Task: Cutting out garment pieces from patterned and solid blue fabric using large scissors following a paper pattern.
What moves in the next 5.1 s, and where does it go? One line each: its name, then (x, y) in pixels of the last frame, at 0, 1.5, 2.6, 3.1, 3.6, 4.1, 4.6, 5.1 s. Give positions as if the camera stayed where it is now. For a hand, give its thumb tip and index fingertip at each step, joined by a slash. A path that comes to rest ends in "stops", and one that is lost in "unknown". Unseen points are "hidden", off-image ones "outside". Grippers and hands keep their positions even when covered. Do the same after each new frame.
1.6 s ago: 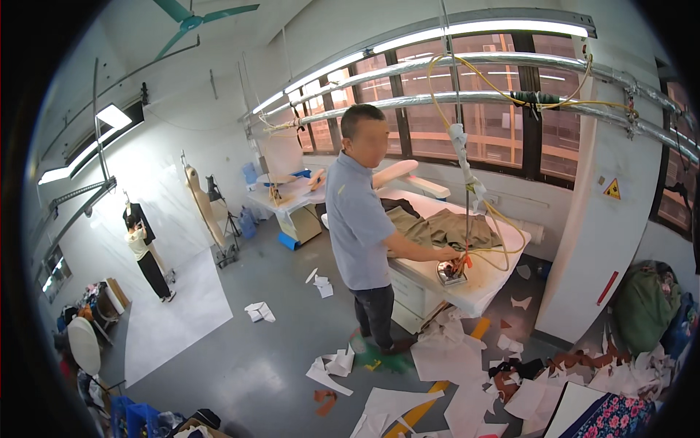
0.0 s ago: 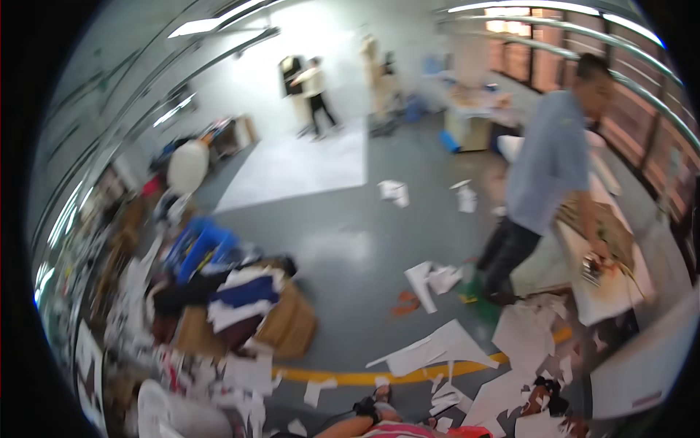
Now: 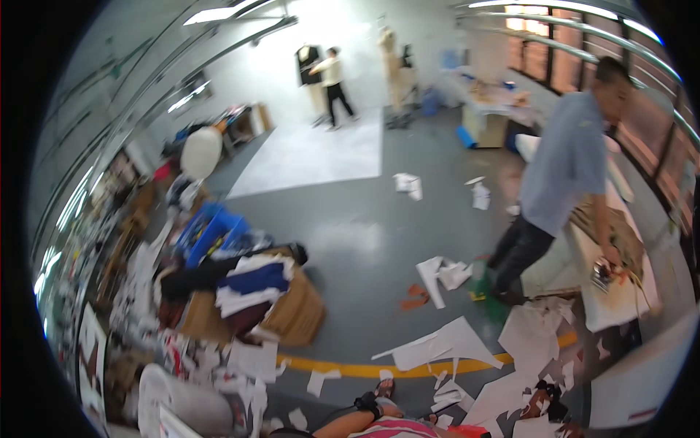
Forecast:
left hand: (401, 419)/(400, 419) (375, 348)/(378, 346) (450, 373)/(448, 372) (472, 348)/(469, 346) (507, 332)/(502, 331) (509, 345)/(503, 342) (507, 340)/(507, 337) (516, 367)/(513, 365)
right hand: (427, 425)/(423, 417) (395, 388)/(396, 385) (438, 414)/(436, 411) (475, 406)/(465, 409) (494, 405)/(484, 407) (498, 404)/(489, 407) (493, 407)/(485, 409) (477, 417)/(468, 412)

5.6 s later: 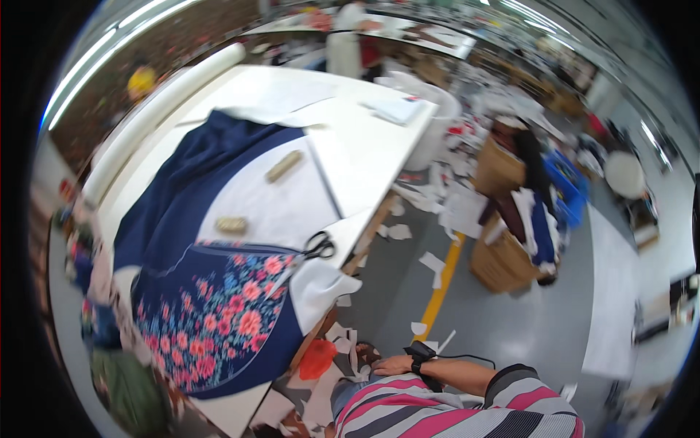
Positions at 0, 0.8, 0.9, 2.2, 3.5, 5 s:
left hand: (337, 412)/(339, 413) (322, 383)/(323, 384) (322, 382)/(323, 383) (397, 367)/(404, 360) (437, 398)/(434, 395) (430, 384)/(431, 380)
right hand: (374, 374)/(375, 372) (399, 399)/(402, 394) (400, 397)/(402, 393) (442, 373)/(448, 370) (411, 432)/(420, 404) (397, 412)/(393, 395)

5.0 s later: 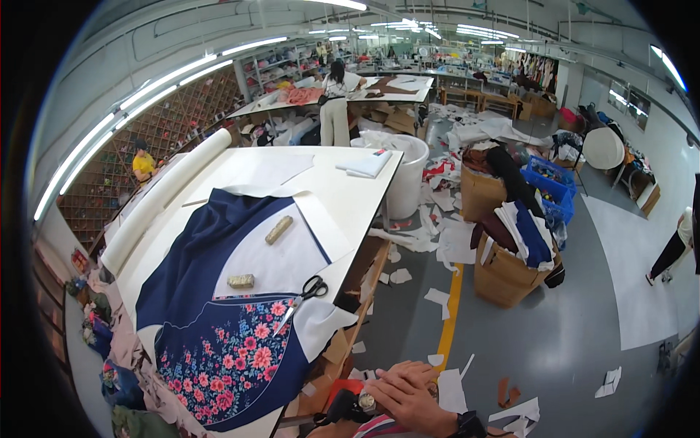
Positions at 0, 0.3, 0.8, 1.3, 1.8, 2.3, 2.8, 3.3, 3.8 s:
left hand: (426, 390)/(427, 387) (428, 387)/(429, 383) (413, 394)/(416, 389) (380, 421)/(381, 416) (380, 420)/(379, 419) (375, 417)/(376, 414) (398, 405)/(399, 401) (418, 392)/(418, 388) (437, 374)/(434, 374)
right hand: (382, 407)/(371, 388) (381, 411)/(364, 392) (400, 403)/(391, 383) (449, 415)/(449, 415) (450, 413)/(446, 410) (437, 415)/(432, 412) (443, 415)/(439, 414) (452, 408)/(452, 405) (469, 393)/(466, 392)

